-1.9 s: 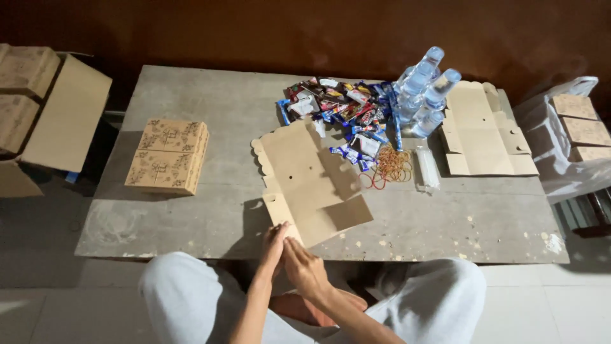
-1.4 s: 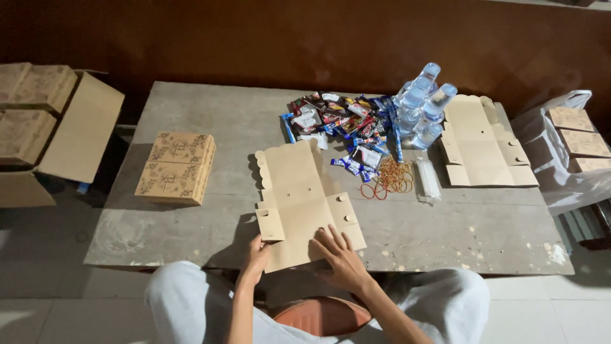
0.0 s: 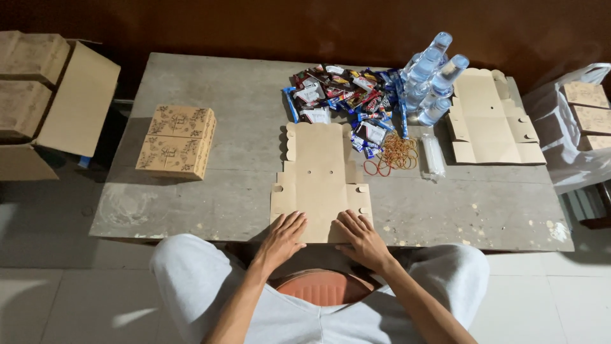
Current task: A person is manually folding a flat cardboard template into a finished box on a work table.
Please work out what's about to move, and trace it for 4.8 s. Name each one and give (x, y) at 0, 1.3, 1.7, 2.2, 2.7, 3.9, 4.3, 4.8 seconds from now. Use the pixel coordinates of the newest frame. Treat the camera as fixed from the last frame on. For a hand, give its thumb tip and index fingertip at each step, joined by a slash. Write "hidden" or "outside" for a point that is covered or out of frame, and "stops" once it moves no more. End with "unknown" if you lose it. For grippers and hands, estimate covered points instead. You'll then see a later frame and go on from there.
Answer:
left hand: (305, 246)/(308, 221) (278, 209)/(267, 223) (278, 211)/(269, 213) (311, 227)/(316, 218) (340, 248)/(333, 220) (315, 251)/(325, 226) (317, 252)/(320, 224) (299, 244)/(293, 225)
right hand: (337, 247)/(333, 220) (360, 214)/(371, 199) (359, 211)/(373, 194) (359, 208)/(368, 199) (359, 207)/(364, 201) (333, 232)/(329, 221) stops

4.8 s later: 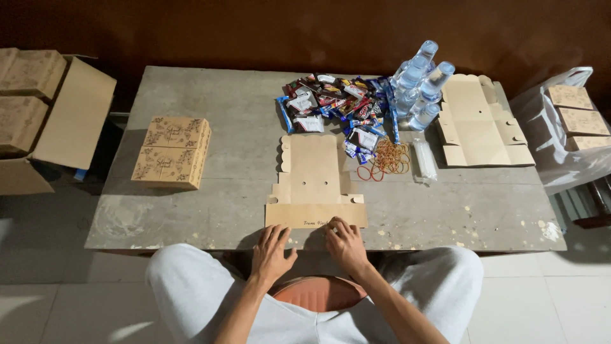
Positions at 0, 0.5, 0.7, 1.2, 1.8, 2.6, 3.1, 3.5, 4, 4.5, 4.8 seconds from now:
brown cardboard box template: (314, 186) (316, 186) (316, 186) (315, 185) (315, 185) (315, 187) (314, 185) (314, 186) (314, 207) (313, 206) (315, 200)
left hand: (295, 251)/(289, 233) (287, 250)/(291, 230) (284, 252)/(289, 231) (289, 247)/(289, 232) (286, 244)/(285, 229) (349, 256)/(349, 226) (306, 243)/(302, 223) (291, 248)/(283, 230) (283, 250)/(284, 241) (285, 244)/(284, 229) (278, 220)/(278, 219)
right hand: (329, 238)/(326, 230) (297, 251)/(292, 237) (290, 248)/(292, 229) (308, 239)/(307, 227) (347, 235)/(345, 230) (358, 236)/(356, 228) (363, 236)/(360, 233) (353, 236)/(354, 214) (353, 255)/(354, 236) (353, 246)/(347, 224) (366, 229)/(355, 219)

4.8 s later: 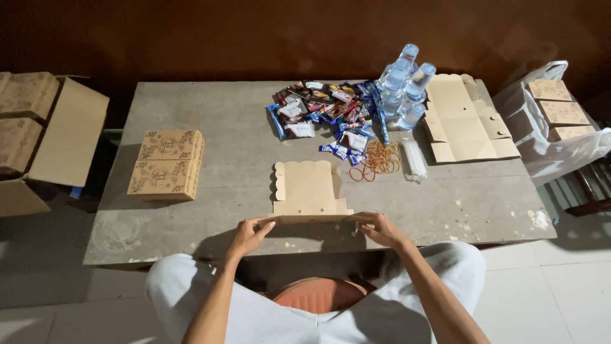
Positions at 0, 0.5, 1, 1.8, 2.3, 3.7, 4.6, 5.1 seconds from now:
left hand: (274, 224)/(274, 223) (266, 217)/(263, 215) (286, 227)/(293, 216) (316, 226)/(313, 217) (318, 220)/(311, 215) (274, 230)/(272, 222) (275, 232)/(273, 221) (320, 239)/(314, 220)
right hand: (360, 228)/(349, 219) (353, 213)/(359, 208) (351, 214)/(351, 198) (325, 216)/(335, 207) (320, 217)/(335, 207) (291, 235)/(288, 226) (349, 229)/(348, 222) (357, 230)/(358, 222)

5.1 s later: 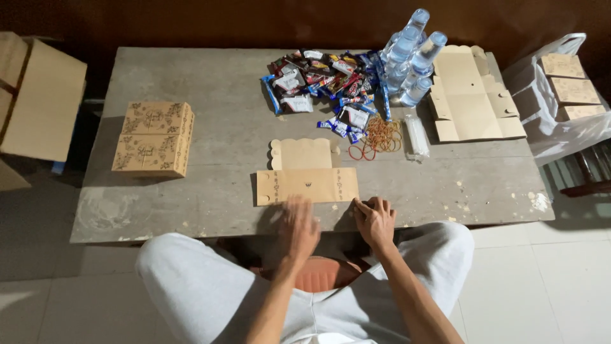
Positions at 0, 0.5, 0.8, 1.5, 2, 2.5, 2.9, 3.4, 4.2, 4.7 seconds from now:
left hand: (316, 220)/(310, 201) (347, 222)/(342, 204) (321, 221)/(316, 205) (286, 194)/(283, 199) (284, 187)/(286, 146) (289, 175)/(306, 142) (291, 173)/(307, 145) (290, 178)/(307, 144) (290, 174)/(310, 152) (290, 174)/(307, 157)
right hand: (355, 211)/(356, 202) (356, 212)/(356, 201) (355, 212)/(356, 201) (338, 190)/(350, 187) (340, 187)/(320, 137) (342, 175)/(307, 138) (342, 177)/(309, 139) (343, 187)/(313, 142) (343, 185)/(318, 154) (334, 171)/(313, 151)

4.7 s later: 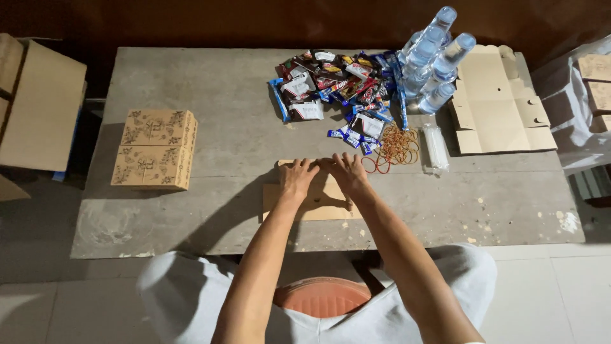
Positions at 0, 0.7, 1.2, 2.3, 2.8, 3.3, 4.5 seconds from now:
left hand: (299, 189)/(317, 170) (296, 192)/(317, 173) (302, 192)/(318, 170) (287, 187)/(286, 165) stops
right hand: (347, 189)/(325, 168) (350, 210)/(353, 161) (354, 209)/(325, 161) (355, 212)/(327, 159) (322, 178)/(304, 168) (342, 185)/(314, 160) (320, 163)/(320, 160)

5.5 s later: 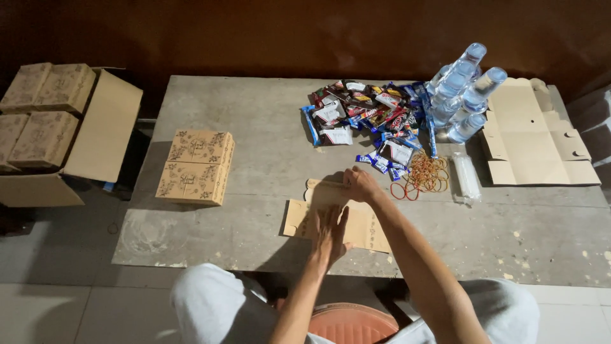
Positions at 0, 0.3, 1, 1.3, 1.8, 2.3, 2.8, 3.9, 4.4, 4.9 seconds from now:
brown cardboard box template: (336, 217) (338, 217) (339, 221) (339, 229) (341, 236) stops
left hand: (351, 247)/(347, 211) (352, 249)/(344, 208) (338, 270)/(341, 262) (342, 271)/(345, 261) (348, 278)/(344, 257) (343, 247)/(342, 237) (340, 231)/(331, 210) (341, 232)/(331, 209) (360, 222)/(347, 196) (378, 227)/(365, 208)
right hand: (339, 192)/(346, 183) (340, 191)/(345, 186) (344, 171)/(342, 174) (352, 189)/(344, 186) (342, 238)/(338, 229) (346, 243)/(343, 236) (346, 246)/(347, 233) (346, 227)/(357, 205) (356, 233)/(371, 208) (360, 238)/(368, 209)

